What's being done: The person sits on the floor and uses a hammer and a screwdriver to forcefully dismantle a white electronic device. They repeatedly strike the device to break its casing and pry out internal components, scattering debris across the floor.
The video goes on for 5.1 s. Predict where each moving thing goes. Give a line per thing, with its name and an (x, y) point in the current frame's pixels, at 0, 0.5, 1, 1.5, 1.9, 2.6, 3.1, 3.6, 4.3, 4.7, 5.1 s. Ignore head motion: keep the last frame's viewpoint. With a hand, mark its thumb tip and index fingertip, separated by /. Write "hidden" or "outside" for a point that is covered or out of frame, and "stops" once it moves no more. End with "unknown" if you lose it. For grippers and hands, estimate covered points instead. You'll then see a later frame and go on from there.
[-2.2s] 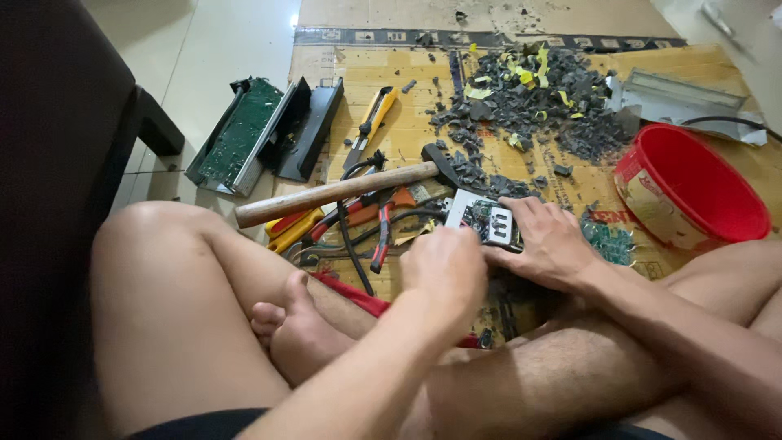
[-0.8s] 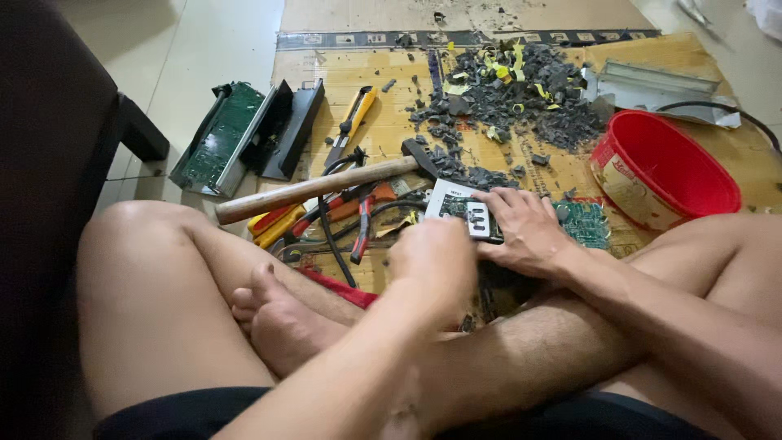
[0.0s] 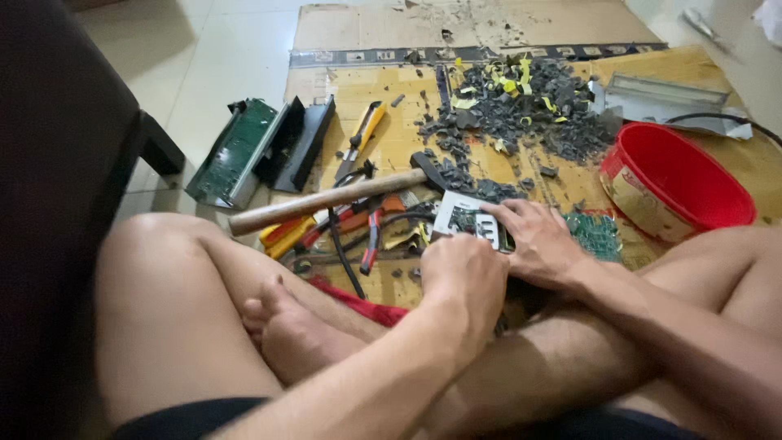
white electronic device with green circuit board: (479, 224) (479, 225) (482, 228) (478, 220) (482, 225) (494, 226) (497, 226) (493, 227) (485, 219) (487, 220) (493, 223)
left hand: (486, 270)/(479, 280) (462, 264)/(460, 281) (465, 270)/(456, 279) (492, 273)/(491, 273) (457, 251)/(467, 253) (454, 221)/(455, 227) (466, 211)/(460, 218) (462, 245)/(464, 243) (482, 245)/(481, 234) (472, 223)/(473, 220) (469, 219)/(476, 226)
right hand: (480, 258)/(480, 206) (476, 257)/(483, 205) (472, 255)/(483, 211) (480, 253)/(484, 207) (471, 254)/(484, 203) (486, 250)/(496, 209) (486, 255)/(495, 209) (485, 256)/(496, 211) (485, 243)/(501, 206) (482, 248)/(489, 201) (474, 235)/(485, 206)

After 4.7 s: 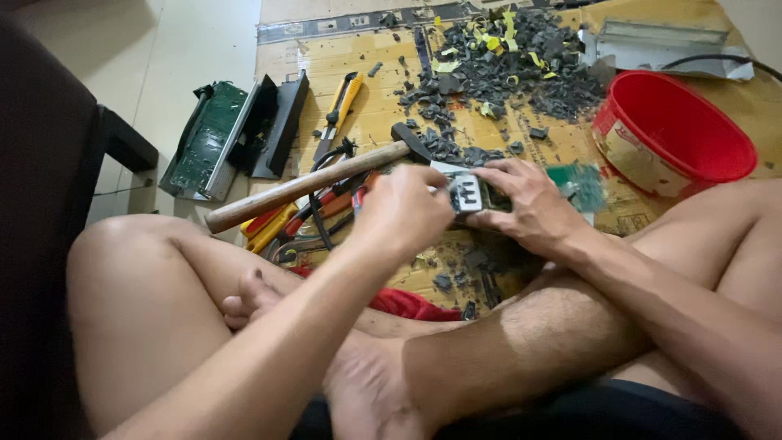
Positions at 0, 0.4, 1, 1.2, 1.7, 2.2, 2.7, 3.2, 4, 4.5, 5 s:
white electronic device with green circuit board: (472, 192) (478, 195) (475, 196) (556, 174) (493, 196) (483, 196) (475, 197) (478, 200) stops
screwdriver with amber handle: (455, 202) (453, 197) (450, 191) hidden hidden hidden (444, 187) (439, 189) (431, 183) hidden hidden
left hand: (451, 198)/(454, 193) (447, 193)/(457, 200) (440, 190)/(433, 195) (477, 182)/(473, 190) (462, 188)/(453, 187) (452, 216)/(450, 229) (434, 184)/(438, 202) (439, 183)/(445, 194) (445, 180)/(443, 190) (472, 205)/(456, 200) (462, 187)/(449, 190)
right hand: (468, 222)/(473, 172) (457, 209)/(469, 177) (461, 218)/(469, 168) (459, 217)/(471, 166) (467, 223)/(476, 189) (462, 230)/(473, 194) (461, 223)/(470, 190) (460, 224)/(471, 189) (460, 226)/(472, 190) (462, 232)/(476, 193) (461, 227)/(469, 191)

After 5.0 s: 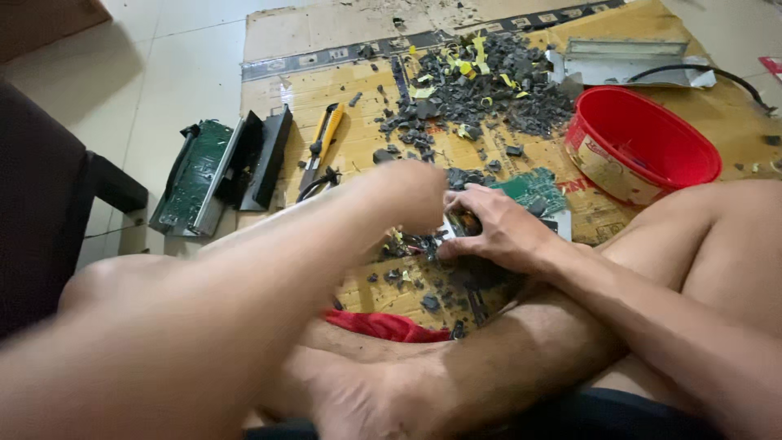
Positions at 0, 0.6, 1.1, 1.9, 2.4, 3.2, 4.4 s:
white electronic device with green circuit board: (459, 224) (446, 225) (442, 219) (453, 214) (458, 212) (451, 208) (461, 214)
left hand: (437, 211)/(426, 214) (405, 192)/(394, 206) (411, 230)/(396, 235) (410, 202)/(404, 210) (426, 193)/(432, 197) (392, 218)/(399, 208) (427, 193)/(418, 198)
right hand: (440, 249)/(445, 213) (429, 253)/(462, 195) (436, 251)/(459, 210) (452, 217)/(458, 190) (455, 222)/(455, 191) (450, 228)/(480, 187) (458, 230)/(468, 189)

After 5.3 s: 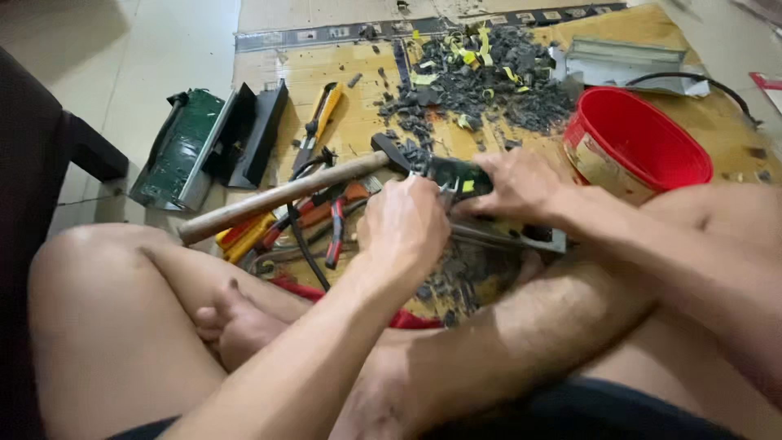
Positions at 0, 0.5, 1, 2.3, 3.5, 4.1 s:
white electronic device with green circuit board: (467, 193) (472, 212) (460, 208) (458, 204) stops
screwdriver with amber handle: hidden hidden hidden (427, 164) (444, 156) (456, 150)
left hand: (433, 205)/(428, 216) (452, 168)/(444, 183) (422, 217)/(413, 210) (455, 148)/(424, 140) (492, 112)/(475, 122) (478, 74)/(481, 111)
right hand: (456, 216)/(481, 187) (449, 221)/(480, 185) (460, 237)/(470, 185) (458, 230)/(482, 188) (457, 225)/(483, 188) (453, 225)/(485, 183)

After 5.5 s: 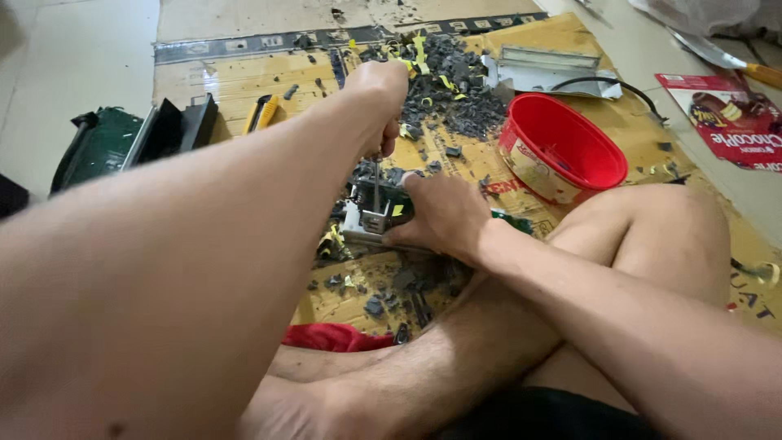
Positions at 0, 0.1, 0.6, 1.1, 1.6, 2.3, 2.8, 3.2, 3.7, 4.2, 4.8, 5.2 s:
white electronic device with green circuit board: (389, 215) (391, 214) (392, 214) (364, 212) (362, 218) (375, 223) (387, 229) (359, 243) (338, 248) stops
screwdriver with amber handle: (378, 165) (379, 164) (363, 193) (341, 232) (332, 208) hidden hidden hidden (366, 152) (370, 145) (363, 146) (369, 141)
hammer with wooden handle: (213, 222) (213, 222) (213, 222) (213, 222) (213, 222) (213, 222) (217, 220) (220, 218) (223, 217) (243, 183) (252, 194) (248, 204)
left hand: (388, 82)/(404, 105) (398, 75)/(401, 100) (452, 107)/(443, 131) (343, 208)/(343, 224) (305, 212)/(308, 238) (324, 184)/(326, 193) (349, 165)/(362, 165) (362, 159)/(360, 140) (219, 236)/(210, 237) (252, 211)/(239, 238) (281, 207)/(277, 224) (282, 226)/(258, 267)
right hand: (383, 243)/(418, 202) (383, 241)/(420, 202) (377, 219)/(407, 182) (365, 240)/(405, 205) (393, 237)/(405, 202) (398, 228)/(405, 198) (357, 229)/(379, 164) (365, 181)/(385, 197) (340, 175)/(365, 182) (346, 178)/(368, 186) (339, 178)/(366, 181) (350, 176)/(365, 173)

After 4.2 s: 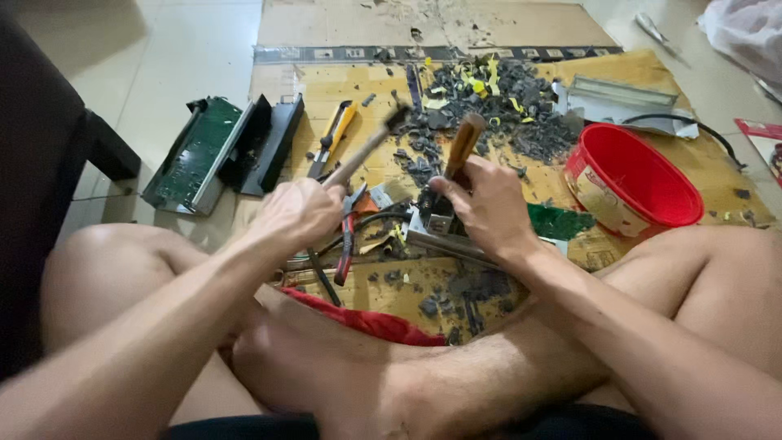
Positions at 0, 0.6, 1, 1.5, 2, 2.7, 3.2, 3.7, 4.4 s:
hammer with wooden handle: (342, 174) (369, 182) (401, 185) (398, 187) (414, 171) (400, 186) (431, 121) (404, 157) (412, 155)
left hand: (345, 200)/(325, 223) (386, 197)/(375, 212) (410, 209)/(378, 242) (410, 209)/(375, 241) (426, 206)/(392, 234) (412, 210)/(376, 241) (449, 155)/(404, 201) (413, 180)/(385, 224) (426, 183)/(401, 223)
right hand: (432, 181)/(450, 191) (428, 180)/(450, 186) (435, 180)/(447, 179) (432, 180)/(449, 185) (438, 184)/(442, 181) (433, 184)/(455, 192) (441, 180)/(454, 194) (439, 187)/(453, 188) (441, 185)/(446, 172)

